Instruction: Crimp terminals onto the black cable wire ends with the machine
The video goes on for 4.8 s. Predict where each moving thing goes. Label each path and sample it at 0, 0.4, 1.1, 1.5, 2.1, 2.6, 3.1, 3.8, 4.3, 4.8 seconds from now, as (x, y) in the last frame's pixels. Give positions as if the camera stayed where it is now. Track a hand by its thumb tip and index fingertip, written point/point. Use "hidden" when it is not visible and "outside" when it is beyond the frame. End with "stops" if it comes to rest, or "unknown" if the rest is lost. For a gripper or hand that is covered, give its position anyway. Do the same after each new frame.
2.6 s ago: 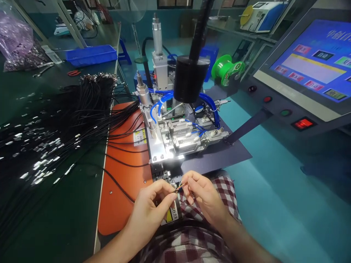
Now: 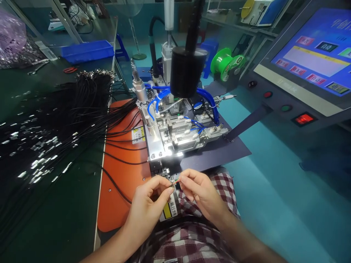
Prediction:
black cable with colored wire ends: (115, 186) (116, 185) (115, 188) (115, 188) (114, 188) (112, 194) stops
right hand: (180, 176)/(182, 185) (177, 186)/(180, 191) (175, 192)/(178, 199) (174, 193)/(177, 202) (178, 186)/(181, 193) (179, 186)/(176, 188) (176, 185)/(176, 191) (179, 180)/(172, 176) (178, 190)/(173, 190) (180, 184)/(178, 186)

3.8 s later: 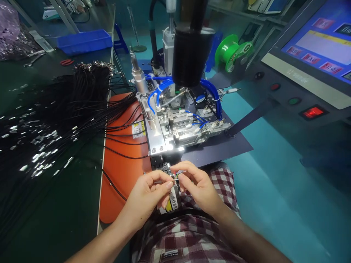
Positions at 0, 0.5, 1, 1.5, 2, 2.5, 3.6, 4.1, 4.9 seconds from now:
black cable with colored wire ends: (114, 187) (115, 187) (115, 188) (116, 188) (115, 194) (116, 186) (114, 179) (110, 183) (114, 176)
left hand: (175, 181)/(175, 188) (174, 179)/(172, 185) (174, 179)/(172, 185) (174, 179)/(172, 185) (166, 188)/(177, 182) (169, 198)/(178, 198) (168, 176)/(168, 183) (169, 177)/(170, 182) (163, 175)/(167, 183)
right hand: (180, 175)/(173, 170) (179, 184)/(174, 184) (181, 179)/(179, 180) (182, 179)/(180, 181) (185, 181)/(182, 185) (185, 184)/(185, 191) (174, 177)/(177, 179) (181, 174)/(178, 179) (174, 181)/(175, 183)

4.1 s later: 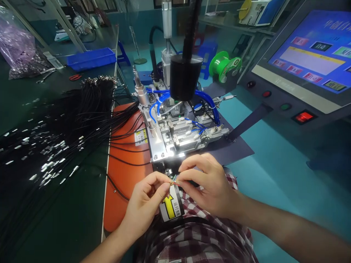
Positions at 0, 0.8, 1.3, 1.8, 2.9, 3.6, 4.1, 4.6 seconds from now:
black cable with colored wire ends: (117, 189) (120, 182) (120, 184) (119, 192) (117, 193) (117, 202) stops
left hand: (171, 182)/(172, 188) (166, 180)/(169, 189) (166, 177)/(167, 185) (167, 177)/(167, 186) (171, 181)/(172, 182) stops
right hand: (182, 179)/(180, 185) (176, 186)/(177, 189) (171, 176)/(174, 181) (172, 181)/(173, 187) (176, 181)/(177, 187) (173, 186)/(176, 195) (175, 180)/(174, 183) (172, 180)/(174, 185)

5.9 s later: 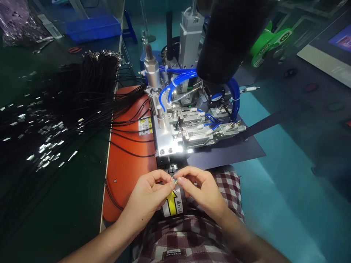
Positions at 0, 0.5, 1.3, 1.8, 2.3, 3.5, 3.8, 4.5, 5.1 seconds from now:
black cable with colored wire ends: (112, 199) (112, 199) (116, 198) (117, 192) stops
left hand: (176, 180)/(172, 187) (178, 180)/(173, 184) (163, 176)/(172, 171) (165, 174)/(174, 169) (165, 173)/(173, 168) (164, 173)/(173, 167) (164, 174)/(173, 168) (164, 173)/(173, 168) (163, 177)/(173, 170)
right hand: (177, 180)/(175, 180) (179, 177)/(180, 184) (178, 163)/(181, 171) (178, 163)/(181, 169) (178, 163)/(181, 170) (178, 162)/(181, 171) (178, 161)/(181, 170) (179, 163)/(181, 170) (183, 161)/(184, 167)

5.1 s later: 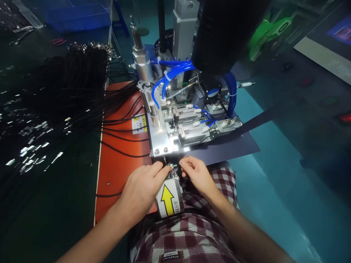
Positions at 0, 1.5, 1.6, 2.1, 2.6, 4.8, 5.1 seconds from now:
black cable with colored wire ends: (110, 195) (104, 196) (103, 195) (103, 197) (106, 197) hidden (86, 207)
left hand: (158, 177)/(168, 169) (154, 177)/(164, 172) stops

